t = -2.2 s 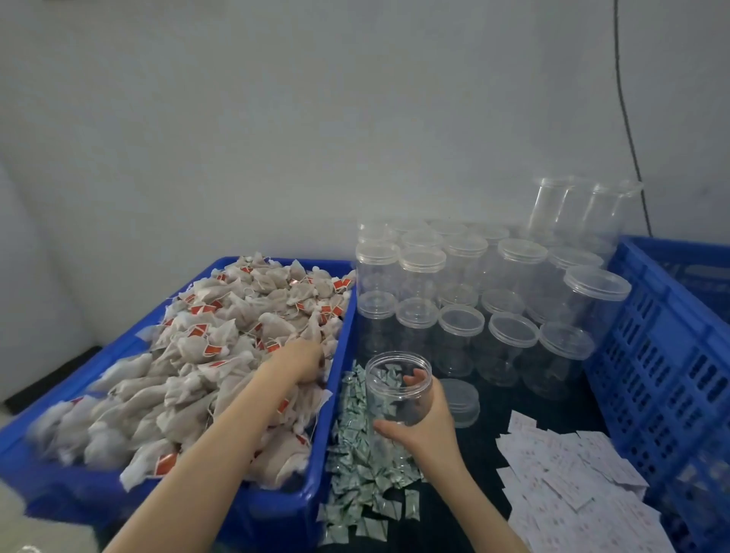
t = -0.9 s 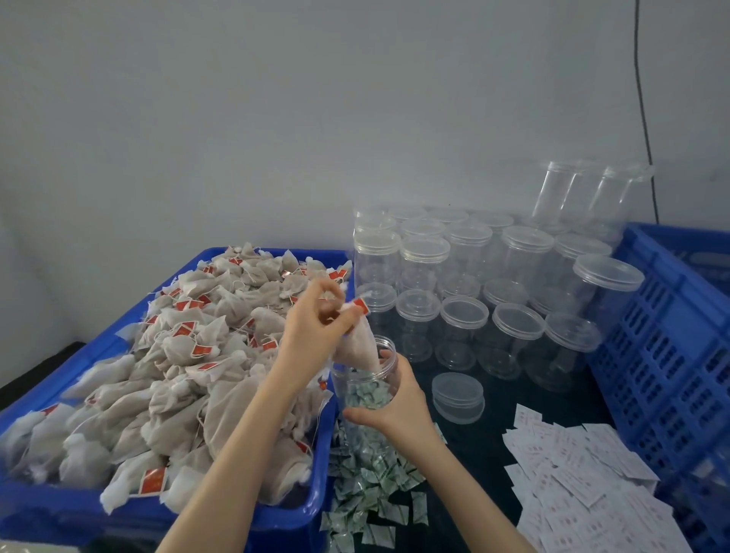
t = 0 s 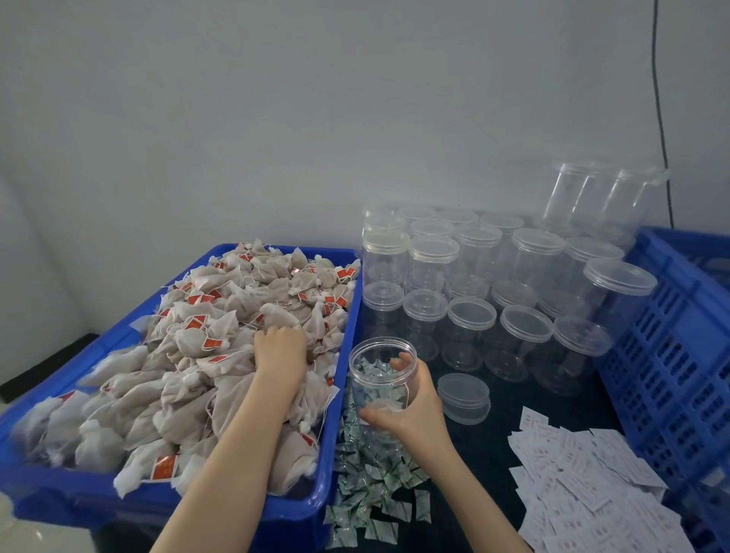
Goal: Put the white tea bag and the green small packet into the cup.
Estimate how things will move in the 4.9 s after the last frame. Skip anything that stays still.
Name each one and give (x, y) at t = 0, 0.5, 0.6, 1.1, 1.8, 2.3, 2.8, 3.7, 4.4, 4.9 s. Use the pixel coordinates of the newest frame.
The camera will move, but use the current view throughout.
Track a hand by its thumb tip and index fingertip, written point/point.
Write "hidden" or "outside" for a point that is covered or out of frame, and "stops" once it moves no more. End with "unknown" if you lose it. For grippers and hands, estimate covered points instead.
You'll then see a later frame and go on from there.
white tea bag: hidden (347, 320) (362, 322) (380, 390) (388, 402) (383, 401) hidden hidden hidden hidden
white tea bag: hidden hidden hidden hidden hidden hidden (391, 392) (387, 410) (381, 412) hidden
left hand: (287, 344)/(295, 334) (346, 299)/(350, 290) (354, 298)/(357, 289) (377, 348)/(388, 332) (312, 365)/(318, 358) (315, 315)/(315, 298) (389, 359)/(395, 354) (319, 352)/(324, 348) (314, 333)/(317, 313) (367, 326)/(377, 318)
right hand: (355, 417)/(389, 358) (349, 417)/(382, 358) (347, 418)/(379, 362) (352, 415)/(387, 359) (356, 423)/(393, 364) (348, 423)/(386, 361) (359, 420)/(391, 356) (359, 429)/(387, 369) (351, 432)/(383, 372) (347, 423)/(381, 368)

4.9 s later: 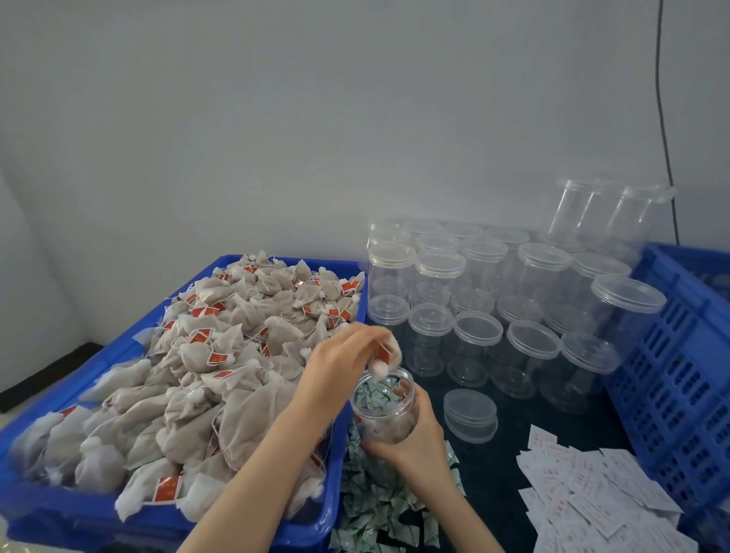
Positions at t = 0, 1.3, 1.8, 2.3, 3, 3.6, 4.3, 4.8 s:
clear plastic cup: (384, 410) (396, 397) (395, 401) (391, 401) (390, 402) (416, 410) (477, 432) (511, 459)
white tea bag: (382, 358) (399, 399) (397, 404) (394, 406) (393, 406) hidden hidden hidden
white tea bag: hidden hidden hidden hidden (378, 342) (422, 407) (480, 427) (514, 454)
left hand: (376, 343)/(385, 334) (324, 374)/(328, 370) (338, 365)/(325, 345) (329, 364)/(327, 376) (367, 329)/(381, 326) (419, 396)/(435, 396) (429, 378)/(442, 370) (424, 441)/(432, 427)
right hand: (354, 442)/(389, 385) (370, 432)/(403, 374) (368, 435)/(404, 376) (365, 435)/(399, 378) (360, 428)/(396, 375) (386, 446)/(413, 377) (441, 465)/(483, 401) (467, 486)/(524, 435)

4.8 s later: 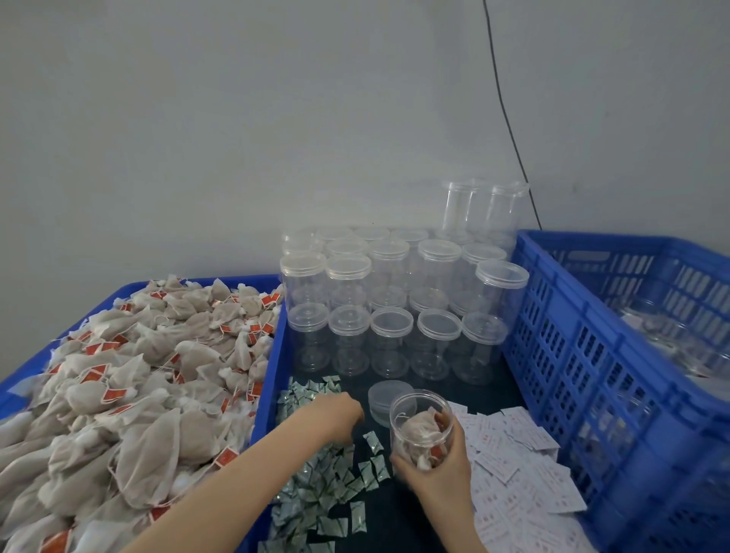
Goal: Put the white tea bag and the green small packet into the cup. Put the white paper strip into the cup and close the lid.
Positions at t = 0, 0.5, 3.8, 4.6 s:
left hand: (349, 435)/(357, 421) (333, 420)/(344, 426) unknown

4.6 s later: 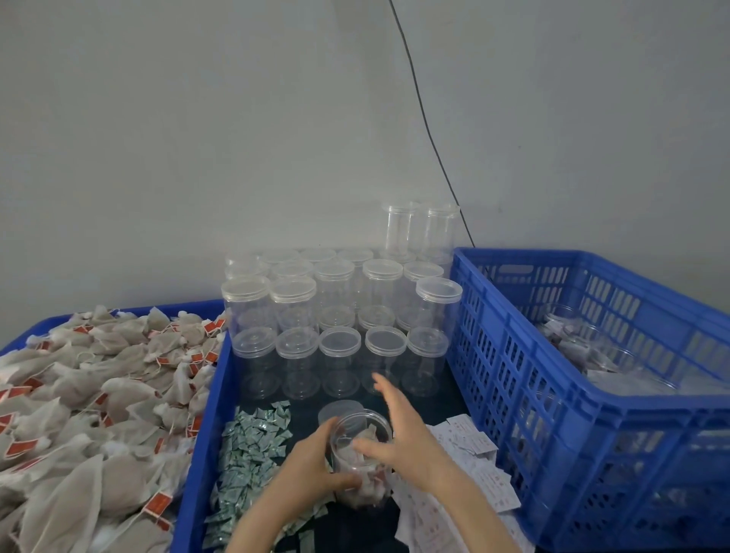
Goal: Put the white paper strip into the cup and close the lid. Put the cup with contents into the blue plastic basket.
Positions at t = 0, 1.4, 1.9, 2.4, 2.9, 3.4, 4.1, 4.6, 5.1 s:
clear plastic cup: (360, 458) (559, 286) hidden hidden hidden hidden hidden hidden hidden
clear plastic cup: (436, 315) (436, 315) (436, 315) (436, 315) (435, 314) (436, 314) (436, 307) (412, 290) (375, 297)
clear plastic lid: (439, 290) (439, 290) (439, 290) (439, 290) (440, 289) (440, 288) (440, 282) (415, 259) (374, 266)
white paper strip: (364, 442) (552, 280) hidden hidden hidden hidden hidden hidden hidden
left hand: (365, 484)/(357, 419) (456, 322)/(468, 313) (458, 318)/(470, 310) (446, 318)/(455, 310) (459, 314)/(408, 277) (458, 310)/(414, 280) (458, 303)/(423, 276) (431, 279)/(397, 252) (370, 275)/(347, 255)
right hand: (364, 426)/(379, 355) (550, 266)/(569, 241) (519, 367)/(521, 361) (524, 378)/(525, 380) (526, 380)/(513, 371) (529, 380)/(521, 380) (521, 378)/(516, 376) (517, 290)/(510, 282) (351, 321)/(384, 262)

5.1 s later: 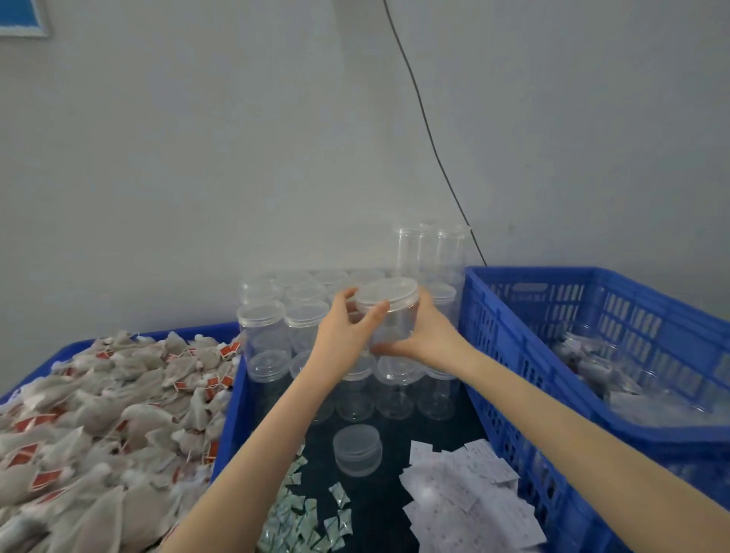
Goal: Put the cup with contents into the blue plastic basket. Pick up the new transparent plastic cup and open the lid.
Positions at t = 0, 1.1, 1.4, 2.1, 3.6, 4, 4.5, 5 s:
clear plastic cup: (388, 323) (382, 389) (370, 388) (352, 406) (367, 416) (423, 417) (420, 433) (366, 438)
clear plastic lid: (387, 293) (382, 354) (369, 354) (352, 360) (364, 370) (350, 397) (362, 432) (356, 433)
left hand: (383, 302)/(360, 281) (380, 371)/(361, 324) (392, 372)/(367, 316) (373, 379)/(353, 333) (387, 383)/(361, 351) (366, 390)/(329, 389) (379, 432)/(346, 421) (347, 408)/(337, 400)
right hand: (365, 348)/(396, 288) (359, 399)/(380, 352) (341, 398)/(365, 348) (332, 410)/(346, 362) (350, 439)/(372, 380) (395, 418)/(434, 380) (396, 447)/(429, 396) (343, 450)/(376, 392)

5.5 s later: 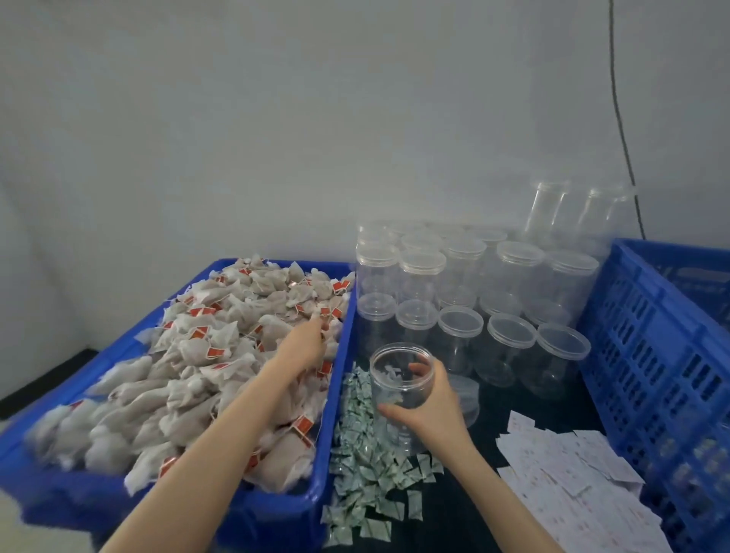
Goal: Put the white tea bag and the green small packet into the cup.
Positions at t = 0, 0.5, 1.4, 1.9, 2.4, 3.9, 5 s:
clear plastic cup: (400, 393) (383, 398) (377, 388) (378, 386) (380, 390) (386, 391) (379, 392)
white tea bag: hidden hidden (383, 342) (378, 401) (381, 404) hidden hidden
left hand: (322, 340)/(324, 325) (329, 350)/(334, 348) (377, 333)/(378, 326) (330, 343)/(332, 320) (327, 343)/(329, 344) (317, 401)/(320, 394) (340, 351)/(351, 344)
right hand: (375, 409)/(409, 356) (358, 418)/(392, 362) (351, 402)/(386, 351) (352, 404)/(388, 353) (355, 408)/(390, 358) (362, 417)/(392, 362) (353, 419)/(385, 359)

